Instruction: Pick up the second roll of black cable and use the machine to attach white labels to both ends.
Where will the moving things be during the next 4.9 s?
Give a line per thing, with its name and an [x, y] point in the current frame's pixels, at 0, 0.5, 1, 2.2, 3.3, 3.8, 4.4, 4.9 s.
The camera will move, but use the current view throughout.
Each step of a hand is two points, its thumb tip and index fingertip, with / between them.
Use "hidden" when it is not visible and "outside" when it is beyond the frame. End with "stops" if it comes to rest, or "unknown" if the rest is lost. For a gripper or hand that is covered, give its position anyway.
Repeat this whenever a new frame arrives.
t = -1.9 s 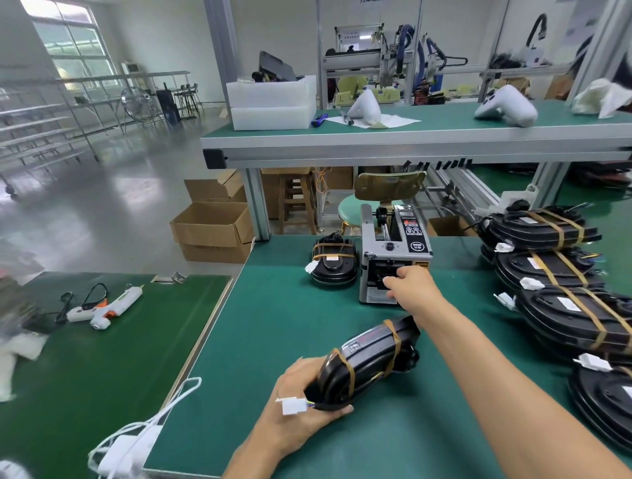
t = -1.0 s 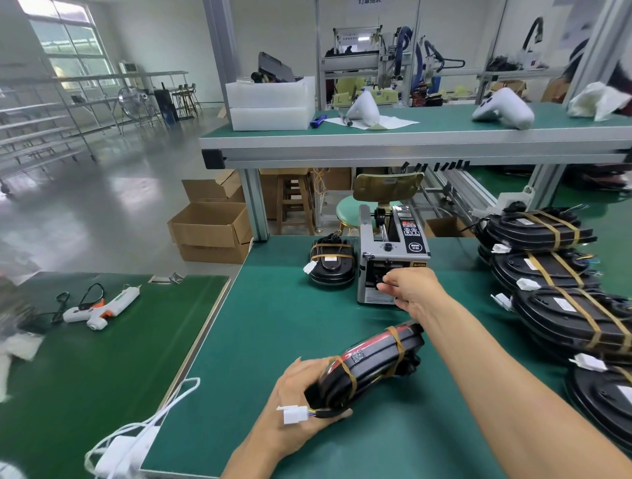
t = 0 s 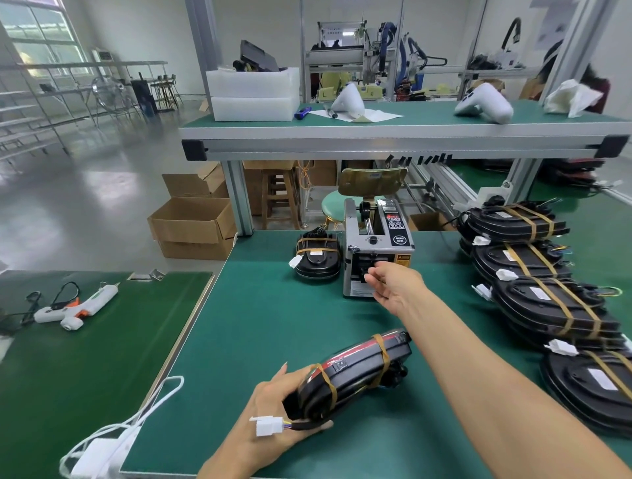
black oval unit with cable and rubber bands: [352, 370] [352, 375] [346, 368] [328, 366] stops
right hand: [374, 274]/[372, 264] [367, 274]/[367, 269] [384, 277]/[378, 273] [375, 279]/[382, 267] [376, 267]/[374, 268] [373, 271]/[371, 265] [362, 284]/[360, 285] [384, 284]/[380, 282]

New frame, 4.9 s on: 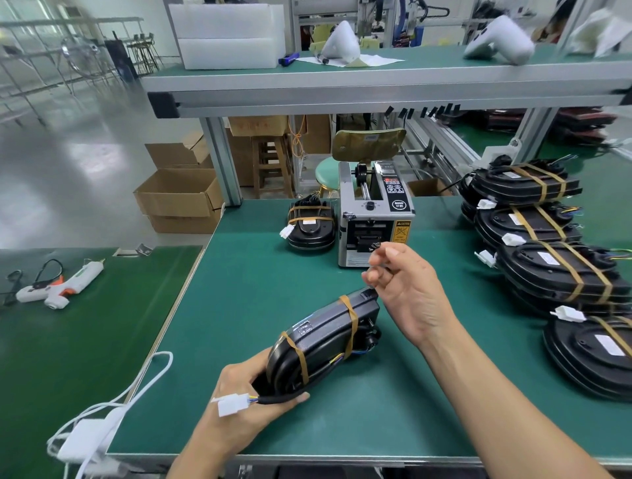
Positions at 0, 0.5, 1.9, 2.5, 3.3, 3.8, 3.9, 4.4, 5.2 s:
small piece of black tape: [376, 246] [388, 267] [294, 334] [296, 336] hidden hidden hidden hidden hidden
left hand: [307, 395]/[299, 357] [306, 395]/[298, 360] [308, 394]/[299, 364] [309, 396]/[300, 361] [309, 396]/[301, 361] [308, 398]/[297, 366] [308, 396]/[294, 367] [308, 393]/[295, 364] [308, 394]/[298, 370]
right hand: [383, 253]/[378, 251] [385, 261]/[388, 266] [311, 324]/[310, 325] [309, 331]/[305, 326] [310, 333]/[310, 327] [298, 348]/[302, 323] [297, 345]/[302, 320] [304, 349]/[302, 314] [306, 316]/[303, 302]

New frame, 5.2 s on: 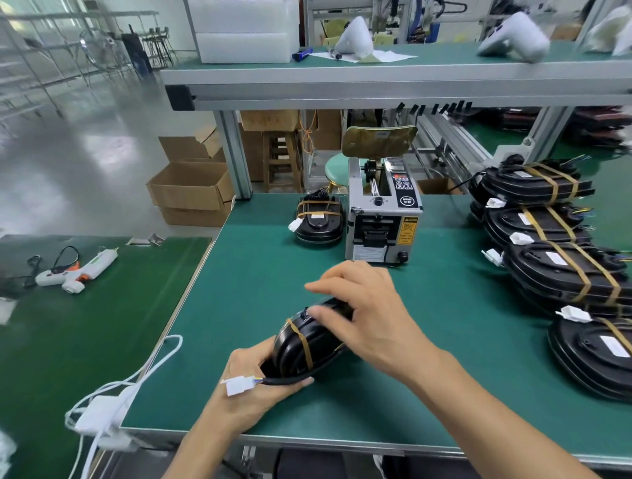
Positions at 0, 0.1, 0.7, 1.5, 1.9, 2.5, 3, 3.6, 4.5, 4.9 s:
small piece of black tape: hidden hidden hidden hidden hidden hidden hidden [385, 247] [369, 283] [369, 283]
right hand: [312, 305]/[309, 291] [300, 318]/[298, 301] [362, 260]/[365, 270] [411, 295]/[411, 305] [388, 234]/[384, 229] [382, 231]/[375, 235] [383, 228]/[379, 227] [389, 249]/[391, 248] [372, 278]/[373, 281] [373, 281]/[373, 282]

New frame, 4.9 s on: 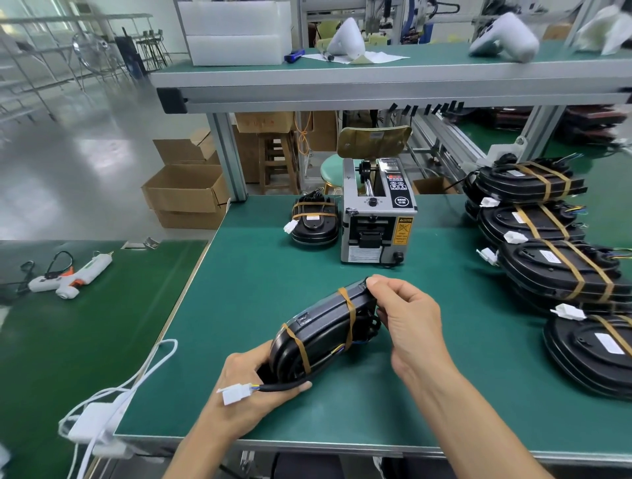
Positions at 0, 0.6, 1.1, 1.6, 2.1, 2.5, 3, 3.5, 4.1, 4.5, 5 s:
black oval unit with cable and rubber bands: [325, 333] [324, 331] [325, 331] [325, 332] [324, 334] [325, 333] [343, 310] [301, 319] [312, 322] stops
left hand: [307, 385]/[298, 362] [306, 385]/[297, 360] [307, 386]/[298, 360] [307, 386]/[295, 362] [307, 386]/[293, 360] [309, 387]/[301, 353] [297, 382]/[295, 322] [286, 357]/[279, 312] [296, 353]/[288, 317] stops
right hand: [368, 282]/[368, 283] [367, 280]/[369, 284] [365, 280]/[367, 282] [370, 281]/[370, 286] [372, 277]/[375, 276] [371, 274]/[362, 297] [365, 258]/[364, 260] [281, 297]/[294, 278] [377, 239]/[375, 238] [369, 236]/[374, 227] [376, 233]/[370, 232]

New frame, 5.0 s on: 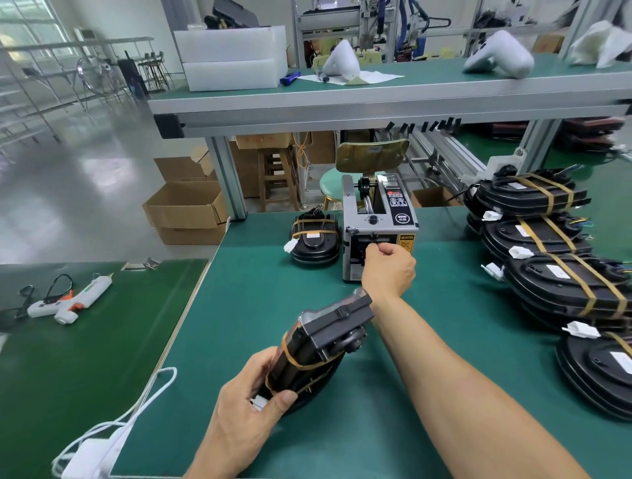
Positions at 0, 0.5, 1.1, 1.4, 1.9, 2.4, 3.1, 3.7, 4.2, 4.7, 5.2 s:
small piece of black tape: hidden hidden [381, 277] [406, 295] [409, 315] hidden hidden hidden hidden hidden hidden
right hand: [377, 251]/[371, 250] [381, 252]/[371, 251] [381, 279]/[378, 281] [410, 295]/[402, 298] [419, 312]/[406, 319] [391, 303]/[395, 305] [340, 306]/[343, 312] [343, 302]/[345, 307] [359, 302]/[361, 304] [342, 295]/[342, 283] [342, 283]/[335, 289]

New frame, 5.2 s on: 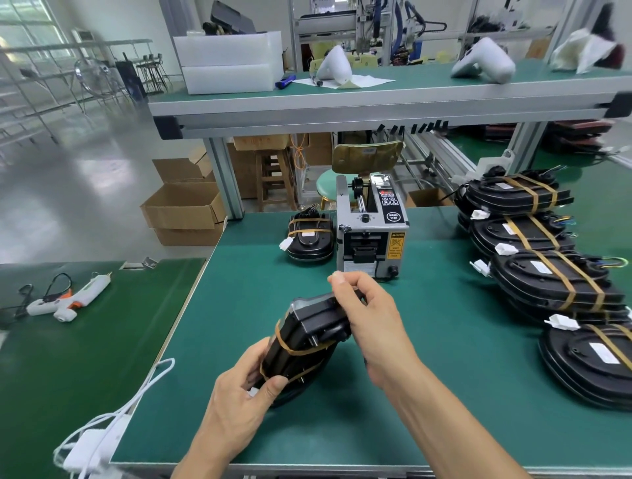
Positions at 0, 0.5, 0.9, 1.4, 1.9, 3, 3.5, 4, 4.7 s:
black oval unit with cable and rubber bands: [306, 343] [305, 341] [309, 330] [318, 339] [304, 338] [305, 338] [304, 338] [306, 339] [308, 341]
left hand: [288, 372]/[281, 333] [285, 369]/[279, 332] [292, 372]/[290, 335] [284, 386]/[280, 344] [290, 374]/[278, 329] [286, 379]/[275, 332] stops
right hand: [333, 277]/[327, 283] [339, 287]/[332, 278] [317, 295]/[315, 278] [267, 340]/[257, 316] [346, 262]/[341, 249] [368, 250]/[367, 242] [369, 247]/[365, 244] [354, 253]/[346, 251] [366, 275]/[371, 275]

